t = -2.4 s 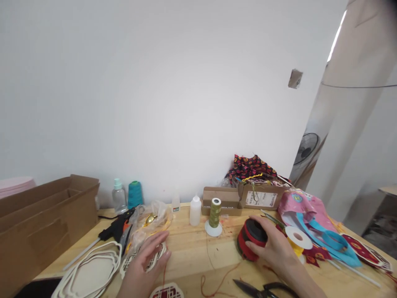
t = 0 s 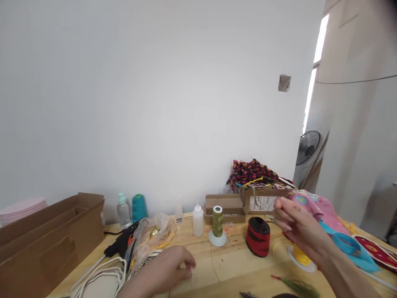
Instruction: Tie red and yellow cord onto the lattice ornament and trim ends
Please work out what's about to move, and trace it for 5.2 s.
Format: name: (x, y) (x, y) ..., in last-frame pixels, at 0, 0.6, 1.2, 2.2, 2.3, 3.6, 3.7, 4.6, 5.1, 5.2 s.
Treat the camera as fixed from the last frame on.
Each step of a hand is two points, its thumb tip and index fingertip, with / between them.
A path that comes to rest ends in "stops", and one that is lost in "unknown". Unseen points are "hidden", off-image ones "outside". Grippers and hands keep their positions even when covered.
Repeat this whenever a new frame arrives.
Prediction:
piece of thin red cord: (170, 292) (170, 290) (168, 281) (183, 273) (183, 269) (181, 271) (182, 270) (182, 275) stops
left hand: (196, 270)/(198, 266) (206, 247)/(214, 256) (182, 243)/(184, 248) (182, 273)/(177, 283) (183, 269)/(176, 279) (184, 274)/(182, 280) (184, 274)/(182, 279) (183, 276)/(185, 279) (183, 275)/(183, 288) (182, 274)/(182, 285)
right hand: (279, 198)/(275, 210) (202, 236)/(216, 262) (183, 249)/(179, 266) (190, 258)/(186, 269) (190, 257)/(186, 269) (181, 274)/(177, 284) (180, 275)/(176, 286) (180, 278)/outside (179, 282)/outside (182, 278)/outside

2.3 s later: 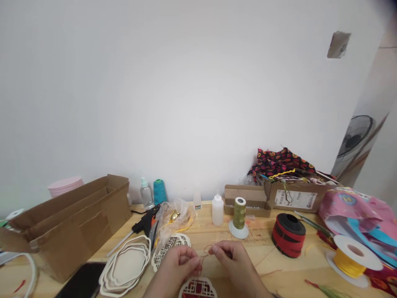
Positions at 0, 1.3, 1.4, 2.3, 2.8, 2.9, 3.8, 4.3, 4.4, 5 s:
piece of thin red cord: (204, 256) (202, 257) (203, 256) (203, 261) (203, 261) (203, 262) (202, 266) stops
left hand: (204, 255)/(197, 264) (206, 261)/(204, 266) (205, 260)/(203, 264) (204, 262)/(206, 264) (204, 261)/(205, 273) (204, 260)/(204, 270) (199, 255)/(193, 265) (195, 253)/(193, 262) (193, 256)/(192, 264) (191, 257)/(190, 266)
right hand: (211, 245)/(207, 256) (202, 261)/(199, 269) (202, 262)/(198, 271) (202, 264)/(198, 284) (201, 268)/(200, 289) (203, 264)/(202, 284) (216, 260)/(210, 261) (219, 268)/(207, 273) (219, 269)/(208, 274) (220, 275)/(215, 269)

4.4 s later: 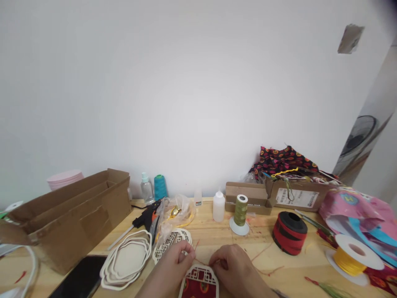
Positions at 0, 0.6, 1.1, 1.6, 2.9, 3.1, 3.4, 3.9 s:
wooden lattice ornament with red fabric: (199, 284) (197, 286) (195, 284) (197, 284) (208, 270) (210, 267) (213, 268) hidden
left hand: (194, 251)/(193, 259) (192, 252)/(191, 261) (199, 246)/(193, 258) (202, 247)/(194, 256) (186, 238)/(187, 238) (198, 258)/(205, 237) (209, 259)/(222, 250) unknown
right hand: (220, 265)/(208, 269) (221, 271)/(216, 265) (207, 285)/(208, 273) (210, 295)/(210, 278) (217, 269)/(215, 253) (217, 268)/(215, 253) (219, 267)/(215, 253) (227, 237)/(222, 243)

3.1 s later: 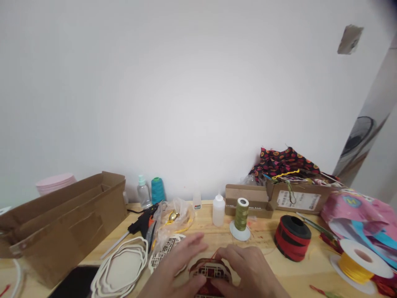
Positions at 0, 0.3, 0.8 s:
left hand: (197, 269)/(205, 245) (209, 270)/(223, 259) unknown
right hand: (218, 278)/(215, 263) (220, 277)/(216, 263) (228, 245)/(223, 252)

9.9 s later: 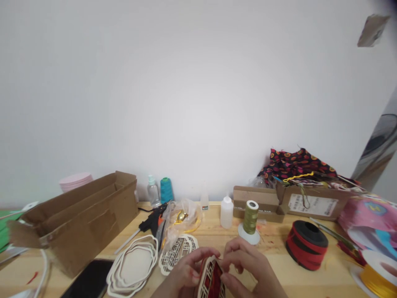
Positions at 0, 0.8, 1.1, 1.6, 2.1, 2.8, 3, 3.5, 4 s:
wooden lattice ornament with red fabric: (212, 279) (215, 277) (216, 281) (218, 290) (219, 288) (211, 279) (211, 279) (210, 278) (214, 278)
left hand: (201, 282)/(217, 254) outside/(224, 263) outside/(226, 262) outside/(228, 265) outside/(227, 273) (202, 281)/(219, 250) (203, 283)/(218, 250) (203, 276)/(218, 251) (204, 275)/(219, 251)
right hand: (225, 275)/(221, 271) (217, 293)/(214, 294) (221, 274)/(221, 282) (220, 278)/(221, 287) (220, 276)/(220, 280) (215, 293)/(220, 288) (214, 291)/(222, 296) (214, 296)/(213, 289) (222, 268)/(227, 278)

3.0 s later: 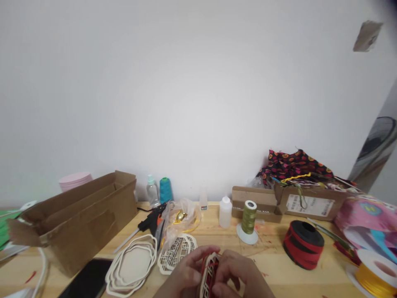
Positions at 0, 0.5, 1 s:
right hand: (212, 289)/(220, 294) (213, 294)/(212, 287) (221, 266)/(225, 276)

